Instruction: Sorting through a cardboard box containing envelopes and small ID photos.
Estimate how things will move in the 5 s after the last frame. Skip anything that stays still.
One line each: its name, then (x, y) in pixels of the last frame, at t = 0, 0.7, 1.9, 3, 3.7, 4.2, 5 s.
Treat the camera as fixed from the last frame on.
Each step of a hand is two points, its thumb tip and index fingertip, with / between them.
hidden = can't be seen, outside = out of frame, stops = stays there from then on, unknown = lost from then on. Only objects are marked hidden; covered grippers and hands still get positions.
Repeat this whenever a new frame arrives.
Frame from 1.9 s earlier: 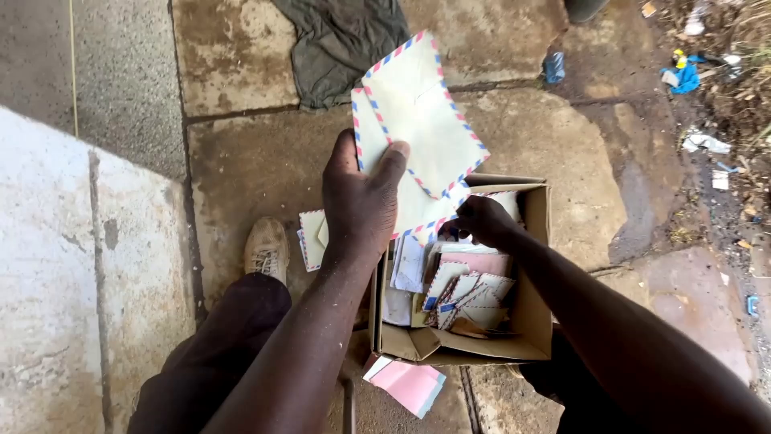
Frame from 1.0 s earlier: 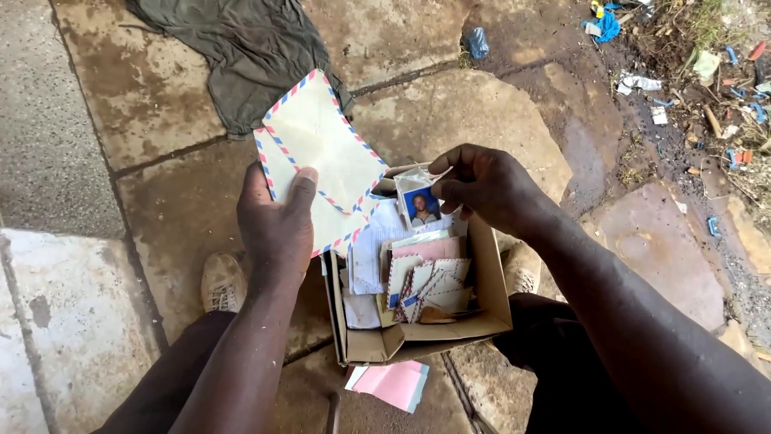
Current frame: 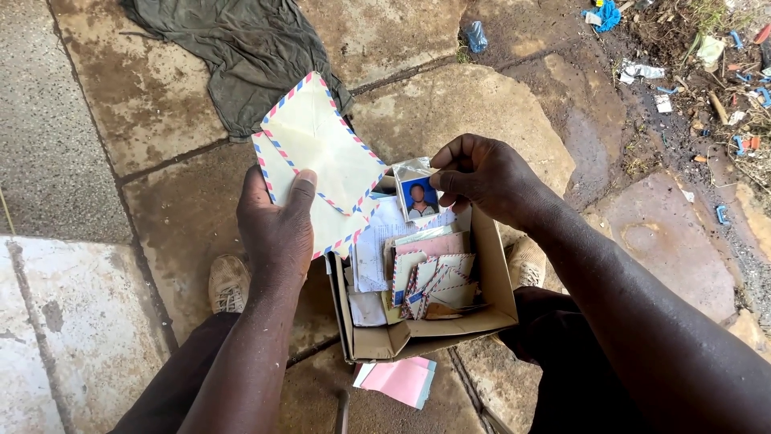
ID photo with blue background in plastic sleeve: (418, 193) (462, 153) hidden (378, 220) (407, 208) hidden hidden
cream airmail envelope: (323, 142) (320, 139) (373, 189) (364, 170) (378, 185) (366, 208) (366, 194)
cream airmail envelope: (320, 215) (322, 218) (350, 244) (354, 241) (364, 238) (352, 181) (340, 171)
left hand: (307, 172)/(288, 162) (309, 171)/(290, 161) (343, 185)/(346, 192) (334, 190)/(344, 199) (347, 204)/(360, 176) (351, 217)/(367, 190) (342, 211)/(355, 181)
right hand: (433, 187)/(438, 167) (449, 149)/(424, 126) (418, 184)/(395, 169) (383, 218)/(386, 210) (411, 202)/(410, 194) (401, 221)/(393, 222) (406, 226)/(393, 229)

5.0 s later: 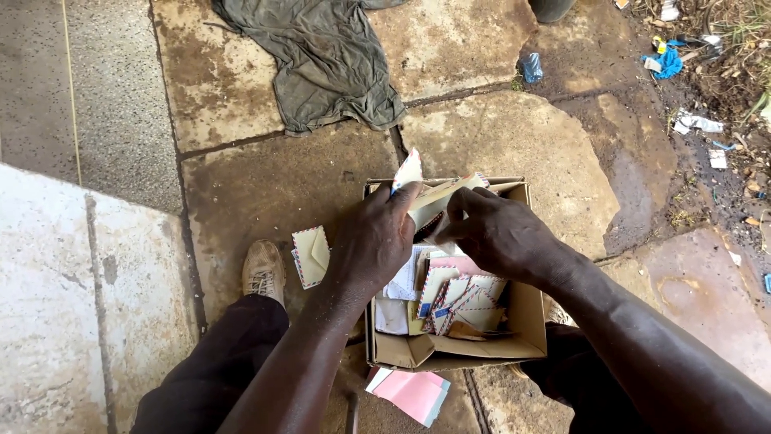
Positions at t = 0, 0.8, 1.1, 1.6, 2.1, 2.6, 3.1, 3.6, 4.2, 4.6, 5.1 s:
cream airmail envelope: (440, 199) (455, 207) (455, 221) (455, 215) (488, 215) (438, 224) (455, 238) (479, 215) stops
cream airmail envelope: (407, 175) (407, 224) (426, 267) (434, 281) (416, 225) (434, 293) (449, 285) hidden hidden hidden hidden
left hand: (402, 213)/(419, 186) (401, 175)/(429, 187) (458, 211)/(451, 217) (439, 217)/(430, 198) (383, 180)/(393, 190) (422, 180)/(375, 148) (436, 204)/(409, 205) (435, 245)/(414, 230) (430, 246)/(414, 231) (428, 253)/(416, 230) (429, 253)/(416, 229)
right hand: (458, 238)/(444, 239) (476, 208)/(483, 194) (460, 214)/(464, 197) (475, 181)/(476, 184) (492, 196)/(486, 184) (459, 188)/(445, 198) (454, 228)/(454, 231) (466, 260)/(475, 254) (493, 285)/(494, 277) (480, 322)/(484, 307) (474, 317)/(477, 300)

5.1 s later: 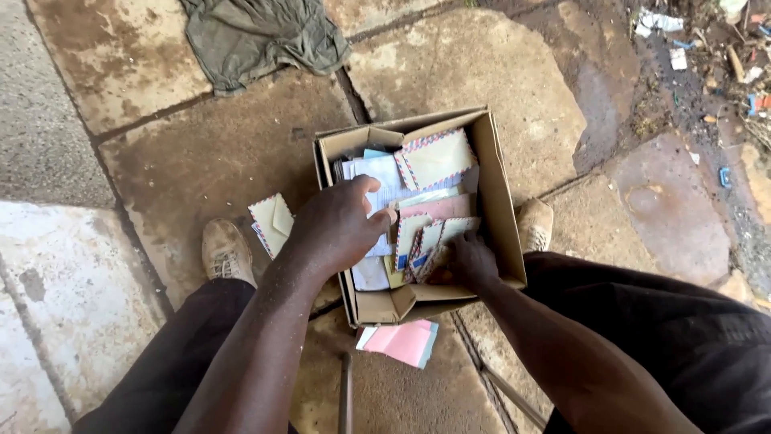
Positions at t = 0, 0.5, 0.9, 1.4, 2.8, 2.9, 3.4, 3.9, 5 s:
airmail envelope with blue label: hidden hidden hidden hidden (377, 165) (378, 164) (375, 176) (396, 188) (391, 169)
stack of airmail envelopes: (441, 248) (445, 266) hidden (552, 145) (655, 119) hidden (593, 203) (650, 185) (387, 148)
left hand: (388, 212)/(372, 187) (388, 214)/(378, 198) (441, 207)/(423, 158) (420, 214)/(422, 187) (357, 155)/(364, 154) (356, 158)/(361, 151) (361, 166)/(371, 157) (391, 175)/(404, 167) (381, 160)/(360, 147)
right hand: (452, 264)/(454, 247) (452, 257)/(452, 249) (446, 182)/(458, 163) (405, 142)/(417, 116) (471, 118)/(469, 103) (467, 138)/(459, 123) (432, 172)/(429, 150) (440, 167)/(432, 140) (416, 173)/(435, 132)

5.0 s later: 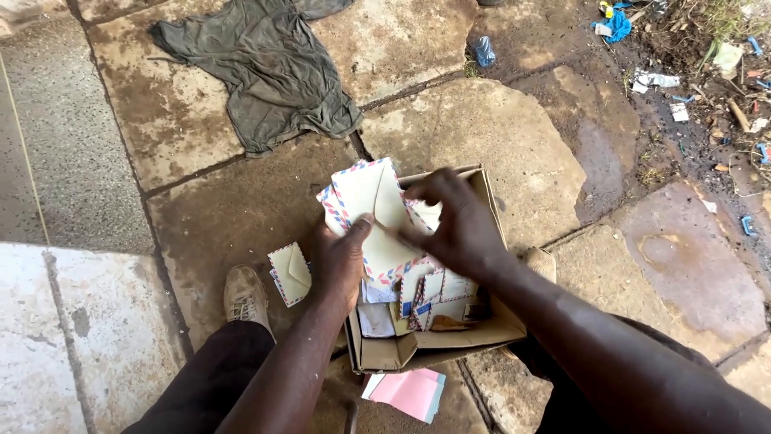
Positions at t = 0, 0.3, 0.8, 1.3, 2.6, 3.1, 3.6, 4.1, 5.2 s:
airmail envelope with blue label: (378, 219) (385, 216) (395, 209) (409, 207) (400, 203) (386, 198) (389, 208) (387, 204) (389, 199)
stack of airmail envelopes: (339, 215) (339, 209) (355, 244) (382, 245) (395, 269) (389, 257) stops
left hand: (370, 212)/(355, 200) (366, 201)/(356, 193) (357, 213)/(343, 193) (369, 218)/(380, 199) (389, 208)/(382, 218) (364, 215)/(359, 211) (366, 212)/(360, 209) (367, 213)/(361, 212) (363, 214)/(363, 201)
right hand: (398, 223)/(414, 190) (416, 208)/(420, 186) (440, 194)/(436, 183) (414, 204)/(418, 193) (431, 193)/(447, 184) (420, 206)/(417, 209) (406, 243)/(405, 230) (411, 228)/(418, 226) (441, 191)/(423, 184)

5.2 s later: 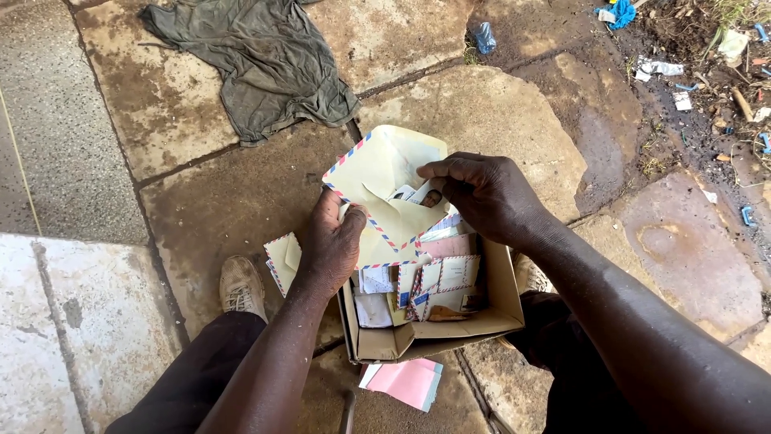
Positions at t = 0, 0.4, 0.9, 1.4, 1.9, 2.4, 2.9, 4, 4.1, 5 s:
airmail envelope with blue label: (385, 189) (385, 191) (382, 189) (376, 186) (379, 188) (394, 207) (394, 207) (386, 200) (386, 200) (381, 181)
stack of airmail envelopes: (379, 250) (379, 251) (378, 251) (376, 249) (380, 254) (391, 273) (391, 273) (386, 263) (387, 262) (385, 237)
small ID photos with white background: (422, 195) (423, 194) (417, 195) (412, 186) (423, 183) (440, 200) (444, 203) (425, 209) (425, 209) (418, 204)
left hand: (359, 205)/(359, 191) (355, 210)/(354, 198) (355, 205)/(355, 190) (348, 207)/(347, 190) (354, 213)/(353, 196) (372, 225)/(369, 214) (375, 222)/(370, 212) (361, 219)/(357, 205) (361, 219)/(358, 204) (359, 204)/(356, 184)
right hand: (439, 180)/(420, 173) (444, 178)/(430, 169) (435, 184)/(426, 174) (438, 195)/(431, 185) (441, 184)/(436, 178) (452, 196)/(442, 186) (451, 197)/(442, 186) (451, 216)/(438, 201) (450, 217)/(437, 202) (440, 221)/(438, 187)

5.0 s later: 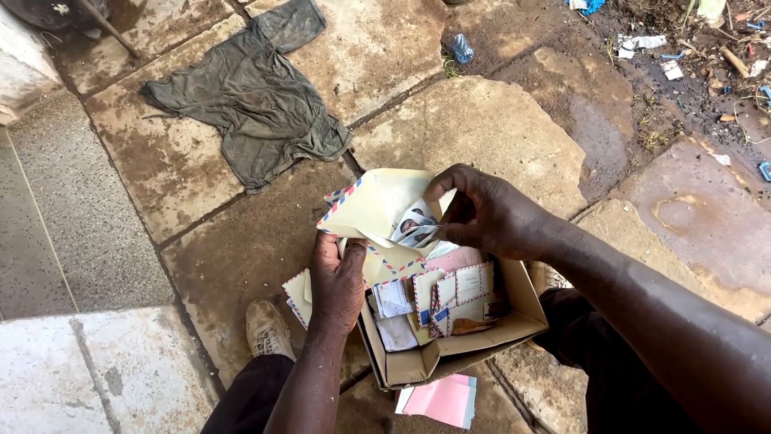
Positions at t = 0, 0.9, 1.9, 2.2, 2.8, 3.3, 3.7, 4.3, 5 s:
airmail envelope with blue label: (377, 211) (400, 231) (391, 231) (398, 244) (366, 229) (379, 226) (399, 242) (436, 214) (423, 249)
stack of airmail envelopes: (389, 263) (413, 298) (404, 295) (409, 307) (394, 301) (401, 299) (409, 317) (376, 286) (398, 202)
left hand: (360, 236)/(354, 217) (372, 236)/(385, 237) (377, 232)/(374, 232) (387, 233)/(390, 243) (375, 223)/(379, 246) (375, 233)/(378, 252) (395, 253)/(391, 267) (369, 275)/(365, 243) (366, 252)/(331, 214)
right hand: (439, 239)/(432, 208) (420, 247)/(418, 233) (416, 220)/(425, 217) (413, 214)/(412, 193) (398, 266)/(398, 235) (415, 222)/(421, 213) (402, 224)/(410, 212) (442, 201)/(433, 187) (421, 197)/(428, 190)

